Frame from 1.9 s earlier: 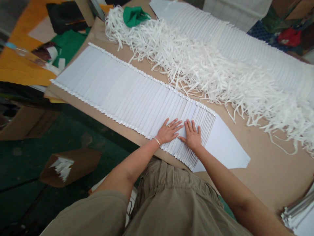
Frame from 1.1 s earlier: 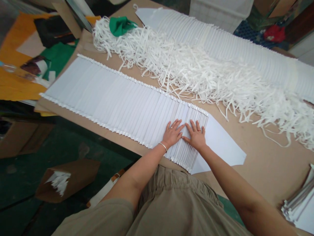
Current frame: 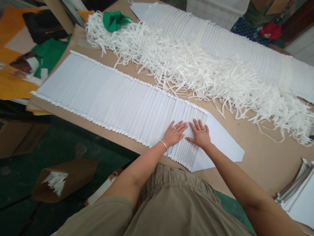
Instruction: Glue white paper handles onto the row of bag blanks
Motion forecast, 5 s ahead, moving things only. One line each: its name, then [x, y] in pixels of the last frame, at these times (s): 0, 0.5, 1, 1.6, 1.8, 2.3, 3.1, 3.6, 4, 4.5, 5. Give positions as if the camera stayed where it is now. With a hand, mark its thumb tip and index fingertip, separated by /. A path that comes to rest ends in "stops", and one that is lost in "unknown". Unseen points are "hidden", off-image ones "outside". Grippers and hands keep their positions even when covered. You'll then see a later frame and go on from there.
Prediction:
fanned row of white bag blanks: [195, 138] [196, 137] [197, 137] [199, 138] [200, 139] [202, 140] [205, 141] [208, 142] [206, 144] stops

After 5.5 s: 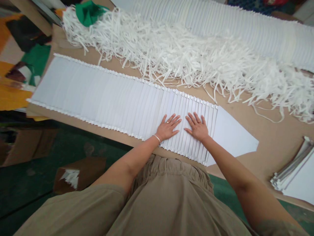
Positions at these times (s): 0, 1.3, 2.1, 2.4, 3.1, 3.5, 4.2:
fanned row of white bag blanks: [199, 130] [200, 130] [201, 129] [205, 128] stops
stack of white bag blanks: [299, 174] [299, 174] [299, 174] [305, 174] [280, 162] [281, 162] [291, 166]
left hand: [179, 131]/[182, 120] [211, 145]/[213, 133] [212, 142]/[214, 131] [249, 162]/[247, 152] [283, 164]/[271, 154] [284, 165]/[273, 154] [300, 158]/[287, 159]
right hand: [186, 128]/[187, 116] [227, 149]/[231, 135] [235, 151]/[241, 136] [299, 170]/[308, 161] outside outside [313, 171]/[307, 169]

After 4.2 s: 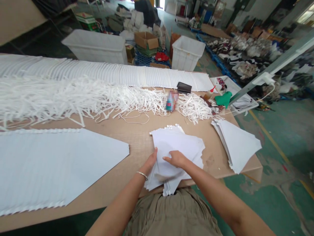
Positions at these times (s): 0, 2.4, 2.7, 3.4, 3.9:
stack of white bag blanks: [174, 157] [180, 149] [183, 160] [190, 165] [191, 157]
right hand: [167, 156]/[172, 155] [194, 159]/[199, 143] [197, 152]/[194, 145] [203, 158]/[200, 143] [203, 158]/[200, 142]

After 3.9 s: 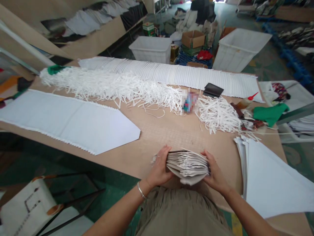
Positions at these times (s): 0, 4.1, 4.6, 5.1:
stack of white bag blanks: [185, 165] [194, 163] [187, 162] [182, 151]
left hand: [177, 169]/[173, 150] [174, 161]/[170, 146] [173, 164]/[169, 148] [174, 156]/[167, 143]

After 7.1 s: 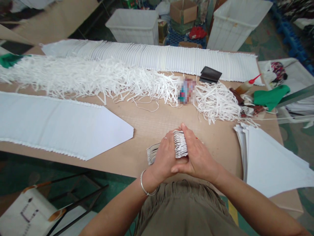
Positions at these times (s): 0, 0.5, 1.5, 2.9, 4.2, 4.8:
stack of white bag blanks: [177, 145] [179, 146] [182, 140] [176, 150] [172, 151] [157, 147]
left hand: [191, 154]/[187, 134] [191, 153]/[186, 140] [170, 151]/[163, 141] [163, 152]/[157, 149] [146, 162]/[151, 161] [132, 163]/[138, 160]
right hand: [170, 172]/[184, 126] [173, 176]/[188, 124] [193, 153]/[195, 144] [165, 119]/[165, 117] [170, 121]/[170, 120] [156, 118]/[157, 116]

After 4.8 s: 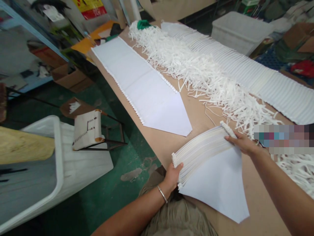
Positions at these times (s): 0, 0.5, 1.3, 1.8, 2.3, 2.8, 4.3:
stack of white bag blanks: [211, 167] [177, 131] [176, 130] [176, 126] [176, 125] [177, 126] [182, 131]
left hand: [185, 163]/[184, 161] [154, 136]/[156, 135] [152, 127]/[151, 130] [153, 124]/[150, 127] [152, 122]/[149, 127] [153, 123]/[149, 127] [163, 124]/[165, 115]
right hand: [225, 138]/[224, 135] [189, 106]/[189, 104] [179, 104]/[183, 105] [178, 101]/[180, 102] [178, 99]/[181, 100] [179, 100]/[183, 99] [190, 138]/[197, 129]

